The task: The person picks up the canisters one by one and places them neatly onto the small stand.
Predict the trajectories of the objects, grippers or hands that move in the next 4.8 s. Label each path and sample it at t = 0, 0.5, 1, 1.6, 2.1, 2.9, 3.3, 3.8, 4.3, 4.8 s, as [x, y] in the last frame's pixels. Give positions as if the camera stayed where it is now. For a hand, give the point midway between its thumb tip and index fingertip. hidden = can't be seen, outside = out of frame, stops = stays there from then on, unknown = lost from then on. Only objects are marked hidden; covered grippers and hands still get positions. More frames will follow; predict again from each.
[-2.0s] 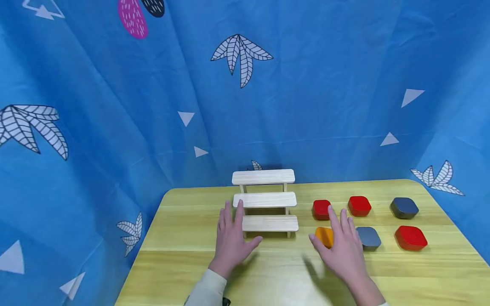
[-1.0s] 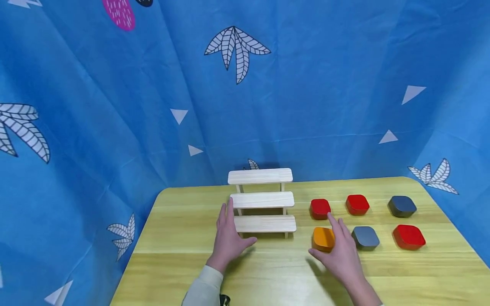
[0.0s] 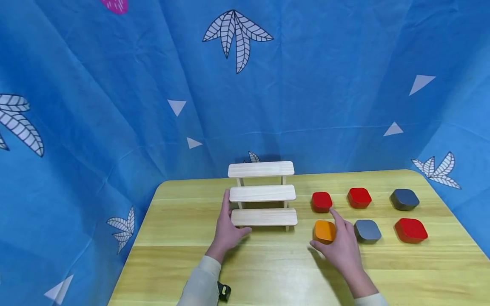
orange square canister: [324, 231] [324, 231] [324, 231] [324, 232] [324, 231] [317, 227] [310, 223] [303, 220] [299, 219] [294, 218]
right hand: [322, 224] [323, 224] [323, 224] [323, 225] [322, 223] [316, 219] [308, 215] [302, 212] [297, 211] [293, 210]

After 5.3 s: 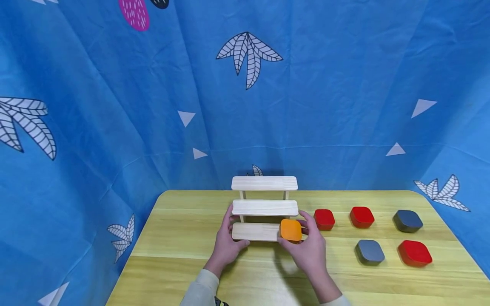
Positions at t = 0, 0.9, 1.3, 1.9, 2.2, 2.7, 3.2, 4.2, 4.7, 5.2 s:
orange square canister: [290, 230] [279, 230] [275, 229] [266, 228] [262, 228] [257, 228] [253, 228] [247, 227] stops
right hand: [290, 224] [279, 222] [275, 221] [266, 221] [262, 222] [257, 222] [252, 221] [248, 219] stops

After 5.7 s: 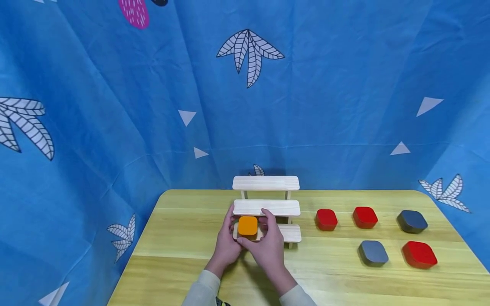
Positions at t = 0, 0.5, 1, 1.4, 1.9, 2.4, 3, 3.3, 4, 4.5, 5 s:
right hand: [252, 221] [255, 221] [263, 220] [270, 219] [279, 218] [287, 217] [295, 216] [300, 216] [309, 218] [316, 219] [322, 221]

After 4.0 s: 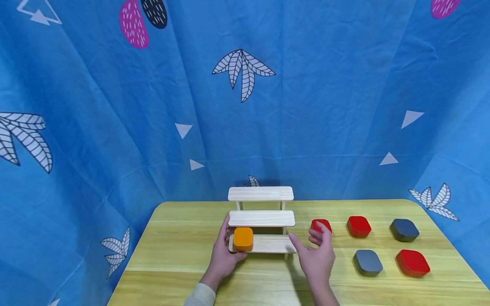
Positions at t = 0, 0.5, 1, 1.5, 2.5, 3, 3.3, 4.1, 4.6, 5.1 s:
right hand: [304, 227] [311, 228] [317, 230] [320, 231] [322, 228] stops

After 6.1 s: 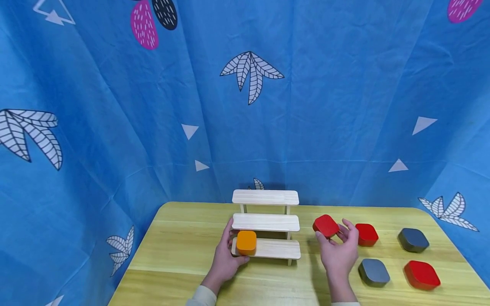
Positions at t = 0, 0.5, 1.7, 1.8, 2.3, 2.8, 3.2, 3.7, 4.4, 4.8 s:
red square canister: [325, 226] [325, 223] [300, 217] [298, 217] [288, 218] [280, 218] [275, 218] [267, 219] [258, 218] [255, 218]
right hand: [331, 224] [330, 220] [307, 216] [304, 216] [295, 217] [286, 217] [280, 218] [271, 219] [262, 217] [259, 216]

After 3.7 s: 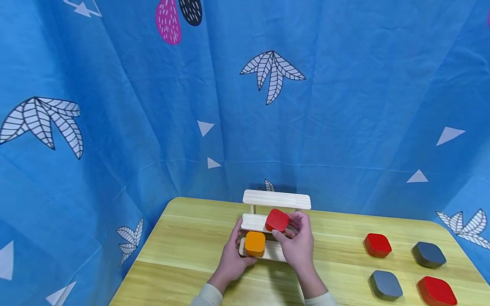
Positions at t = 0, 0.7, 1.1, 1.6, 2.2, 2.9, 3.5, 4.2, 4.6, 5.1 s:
red square canister: [277, 221] [268, 220] [265, 219] [261, 218] [258, 217] stops
right hand: [282, 221] [273, 219] [270, 218] [266, 216] [263, 216] [265, 218] [272, 222] [282, 225] [291, 226] [303, 228]

